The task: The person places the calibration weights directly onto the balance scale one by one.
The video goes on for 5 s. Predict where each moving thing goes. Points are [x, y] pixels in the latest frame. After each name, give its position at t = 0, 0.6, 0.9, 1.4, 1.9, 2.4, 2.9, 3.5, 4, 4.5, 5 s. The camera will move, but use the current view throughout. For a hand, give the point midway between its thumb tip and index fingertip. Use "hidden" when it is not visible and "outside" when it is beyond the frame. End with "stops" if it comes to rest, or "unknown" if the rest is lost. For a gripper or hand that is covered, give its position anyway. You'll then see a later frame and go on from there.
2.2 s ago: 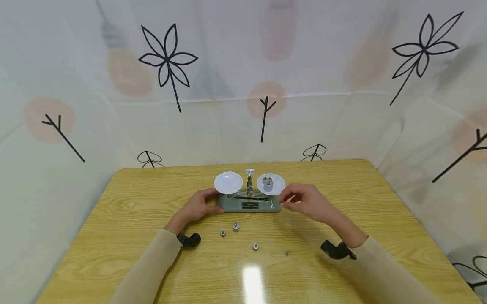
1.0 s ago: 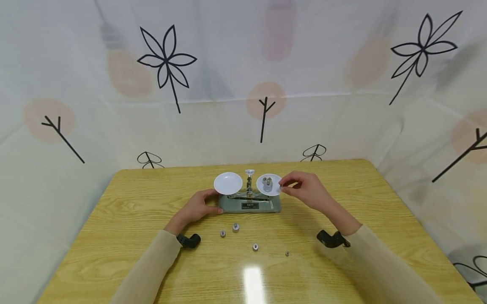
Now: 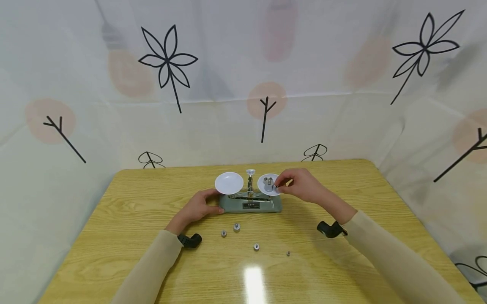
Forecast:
right hand: [284, 189] [285, 187] [288, 186] [297, 188] [295, 195] [290, 198] [286, 199] stops

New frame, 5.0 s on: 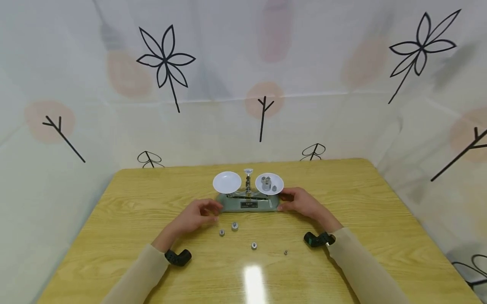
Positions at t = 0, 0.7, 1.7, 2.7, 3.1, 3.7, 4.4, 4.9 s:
medium silver calibration weight: [221, 232] [221, 232] [222, 232] [212, 212] [209, 199] [214, 184] [222, 177] [229, 177]
left hand: [227, 215] [233, 230] [231, 234] [220, 214] [216, 201] [221, 187] [229, 180] [237, 179]

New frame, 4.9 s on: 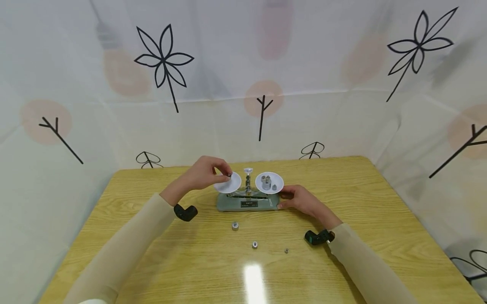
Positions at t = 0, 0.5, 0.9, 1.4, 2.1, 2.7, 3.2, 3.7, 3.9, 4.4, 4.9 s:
left hand: [237, 178] [239, 182] [239, 183] [233, 182] [219, 190] [217, 208] [230, 220] [240, 225] [243, 226] stops

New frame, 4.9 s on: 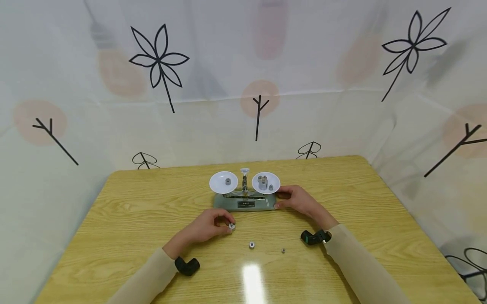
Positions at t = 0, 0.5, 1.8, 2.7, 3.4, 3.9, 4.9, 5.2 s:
larger silver calibration weight: [232, 226] [232, 227] [230, 224] [224, 214] [211, 201] [211, 191] [218, 185] [220, 184]
left hand: [240, 229] [241, 230] [238, 228] [232, 217] [219, 203] [218, 193] [226, 188] [228, 188]

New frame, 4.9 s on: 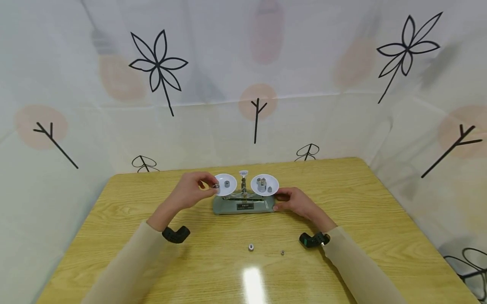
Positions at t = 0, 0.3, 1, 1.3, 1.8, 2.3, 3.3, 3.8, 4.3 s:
left hand: [225, 189] [227, 189] [224, 187] [221, 191] [225, 207] [237, 224] [251, 241] [253, 245] [255, 246]

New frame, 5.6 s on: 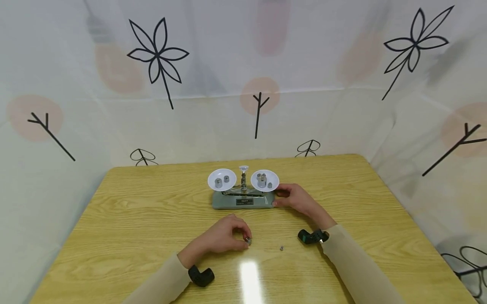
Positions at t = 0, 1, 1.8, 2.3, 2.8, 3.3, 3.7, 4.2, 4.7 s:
medium silver calibration weight: [248, 241] [237, 222] [225, 205] [217, 191] [216, 184] [216, 184] [219, 183] stops
left hand: [256, 244] [245, 226] [234, 208] [226, 194] [226, 187] stops

